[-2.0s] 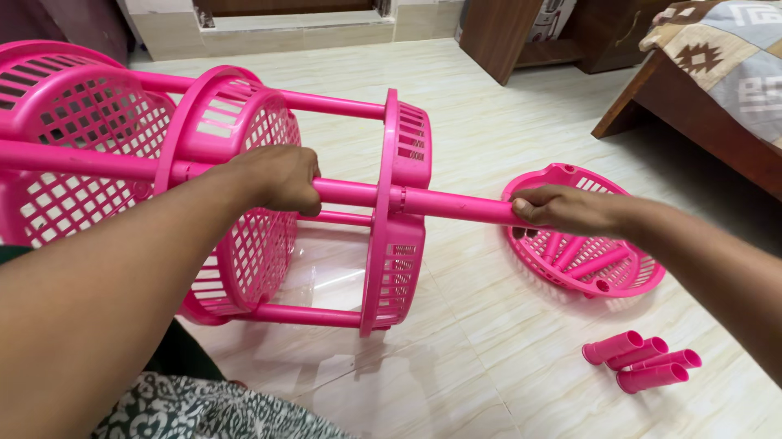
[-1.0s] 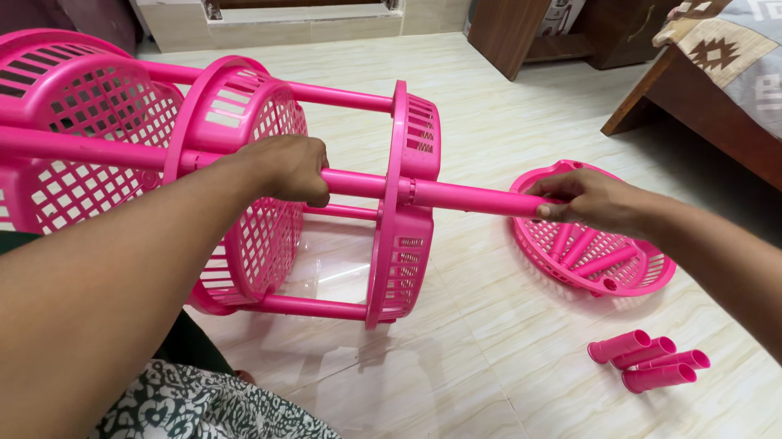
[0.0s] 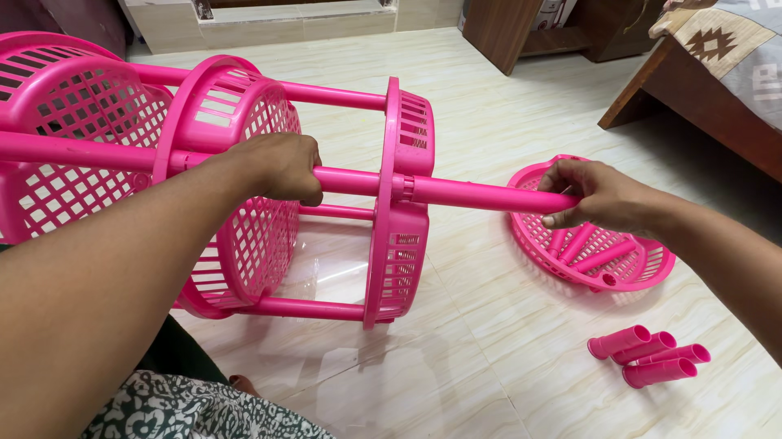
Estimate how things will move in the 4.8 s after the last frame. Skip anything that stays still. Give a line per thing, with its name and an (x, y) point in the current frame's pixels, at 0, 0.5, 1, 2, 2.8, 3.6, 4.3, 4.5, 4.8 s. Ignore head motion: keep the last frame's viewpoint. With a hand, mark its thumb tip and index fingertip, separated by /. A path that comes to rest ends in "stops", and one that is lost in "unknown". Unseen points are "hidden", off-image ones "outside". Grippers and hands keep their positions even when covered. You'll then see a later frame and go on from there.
pink plastic tiered basket rack: (241, 193) (241, 193) (241, 193) (245, 188) (242, 197) (248, 152) (286, 222) (285, 253) (289, 253)
long pink plastic tube: (495, 198) (495, 198) (560, 239) (612, 198) stops
pink oval lattice basket tray: (76, 144) (78, 145) (87, 144) (94, 145) (46, 185) outside (484, 175) (471, 248) (473, 259)
left hand: (303, 202)/(294, 191) (303, 202)/(296, 191) (303, 199)/(295, 191) (307, 198)/(296, 189) (160, 106)/(82, 76) outside (390, 165)/(401, 139) (389, 210)/(401, 188) (390, 212)/(397, 194)
right hand: (541, 222)/(537, 201) (542, 218)/(540, 206) (580, 270)/(573, 271) (534, 247)/(529, 237) (383, 213)/(396, 144) (364, 326)/(404, 262) (537, 151)/(564, 116) (524, 199)/(515, 183) (516, 215)/(509, 192)

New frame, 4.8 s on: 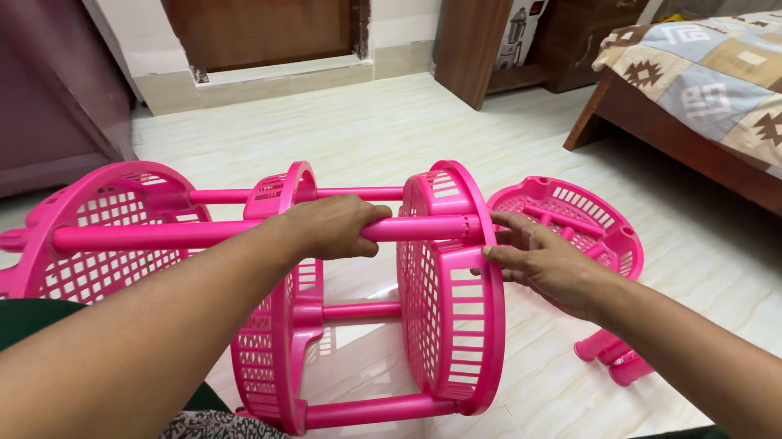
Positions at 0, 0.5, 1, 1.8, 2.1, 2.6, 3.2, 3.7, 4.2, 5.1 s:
pink plastic tiered basket rack: (279, 293) (279, 263) (288, 273) (282, 280) (279, 253) (288, 271) (283, 272) (277, 264) (283, 273) (294, 263)
pink oval lattice basket tray: (450, 287) (450, 285) (449, 281) (444, 277) (450, 279) (446, 280) (446, 279) (447, 276) (437, 270) (454, 272)
left hand: (371, 248)/(377, 230) (398, 217)/(395, 217) (402, 256)/(394, 243) (389, 249)/(376, 242) (395, 217)/(405, 196) (395, 235)/(387, 223) (402, 230)/(396, 216) (386, 210)/(394, 191) (382, 219)/(373, 209) (396, 303)/(390, 275)
right hand: (483, 244)/(479, 222) (479, 211)/(459, 244) (475, 216)/(460, 242) (468, 209)/(451, 239) (475, 205)/(459, 235) (469, 205)/(452, 236) (471, 203)/(462, 240) (468, 197)/(458, 233) (440, 311)/(437, 304) (490, 232)/(468, 247)

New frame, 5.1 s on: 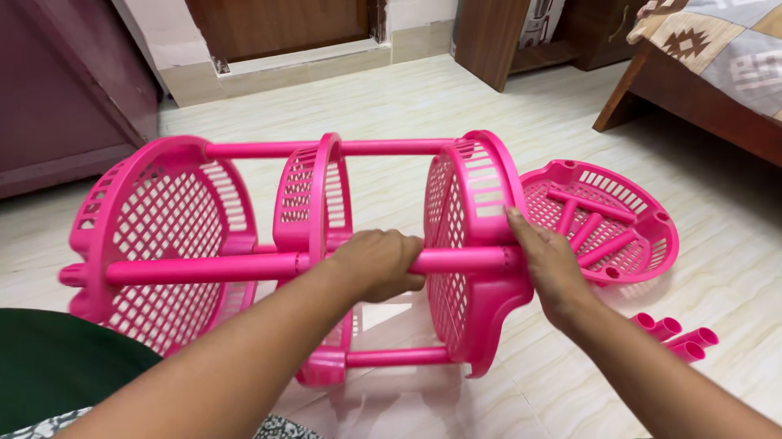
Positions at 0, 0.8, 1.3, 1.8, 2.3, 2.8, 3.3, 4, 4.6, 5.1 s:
pink plastic tiered basket rack: (315, 244) (308, 244) (311, 240) (309, 238) (318, 229) (309, 233) (327, 213) (309, 237) (308, 231) (305, 229)
pink oval lattice basket tray: (474, 250) (468, 252) (471, 245) (466, 244) (475, 242) (457, 238) (465, 239) (465, 253) stops
left hand: (416, 282)/(409, 255) (412, 262)/(400, 256) (408, 226)/(409, 225) (409, 250)/(402, 245) (419, 217)/(414, 213) (403, 208)/(421, 164) (387, 327)/(379, 293) (381, 264)/(378, 251) (379, 273)/(372, 265) (411, 240)/(413, 230)
right hand: (511, 208)/(488, 226) (476, 262)/(479, 220) (476, 253)/(478, 217) (476, 249)/(476, 212) (467, 291)/(468, 268) (454, 305)/(446, 292) (469, 222)/(462, 225) (477, 281)/(469, 233) (484, 288)/(485, 219) (485, 275)/(488, 218)

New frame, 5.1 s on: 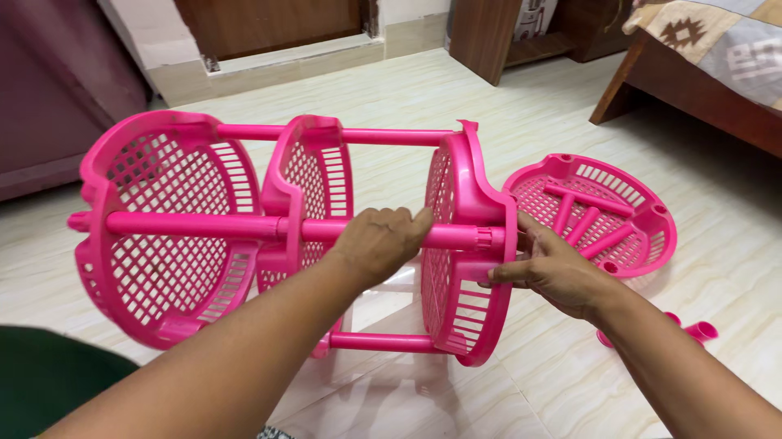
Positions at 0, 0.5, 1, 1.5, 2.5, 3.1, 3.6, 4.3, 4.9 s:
pink plastic tiered basket rack: (305, 226) (305, 217) (318, 208) (329, 201) (299, 219) (299, 219) (296, 216) (303, 227) (303, 229)
pink oval lattice basket tray: (468, 246) (461, 234) (467, 222) (478, 222) (456, 226) stops
left hand: (412, 235)/(414, 226) (405, 221)/(409, 201) (369, 319)/(385, 271) (398, 302)/(376, 281) (391, 268)/(382, 254) (387, 278)/(378, 271) (401, 261)/(401, 251) outside/(367, 8) unknown
right hand: (487, 270)/(489, 213) (478, 288)/(473, 257) (472, 290)/(464, 276) (484, 263)/(480, 237) (473, 271)/(463, 231) (476, 268)/(467, 230) (476, 265)/(467, 226) stops

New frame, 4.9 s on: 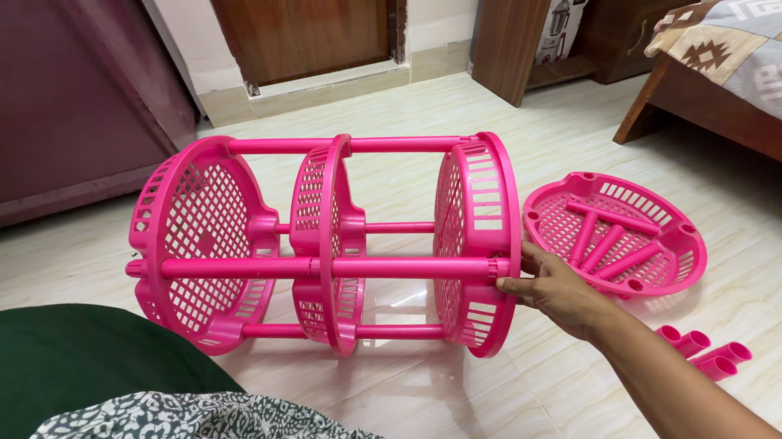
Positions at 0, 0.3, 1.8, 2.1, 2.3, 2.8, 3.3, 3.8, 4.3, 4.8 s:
right hand: (494, 280)/(490, 250) (494, 279)/(490, 250) (487, 280)/(485, 266) (487, 283)/(483, 270) (488, 276)/(482, 268) (505, 167)/(502, 177) (509, 190)/(505, 196) (500, 168)/(502, 187) (490, 224)/(491, 229) (519, 196)/(512, 213)

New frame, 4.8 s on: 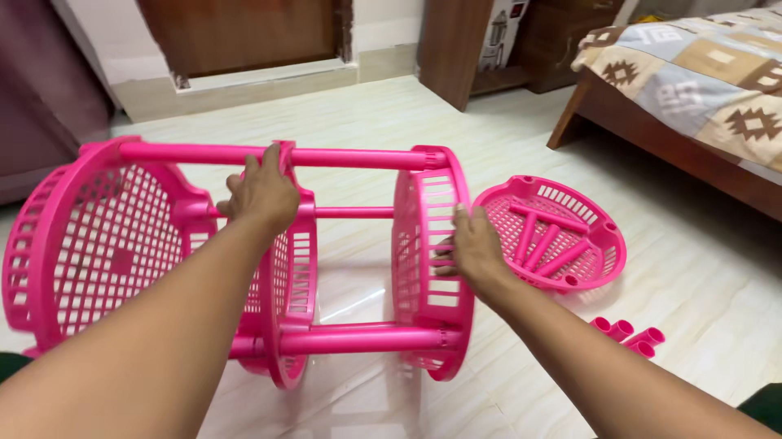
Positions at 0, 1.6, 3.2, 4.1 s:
pink plastic tiered basket rack: (275, 259) (224, 238) (231, 239) (319, 249)
pink oval lattice basket tray: (433, 261) (422, 180) (409, 190) (409, 190)
left hand: (298, 184)/(278, 140) (231, 159)/(225, 130) (226, 154)/(219, 126) (356, 213)/(316, 158)
right hand: (471, 207)/(464, 222) (437, 171)/(440, 164) (374, 249)/(370, 254) (420, 339)/(439, 337)

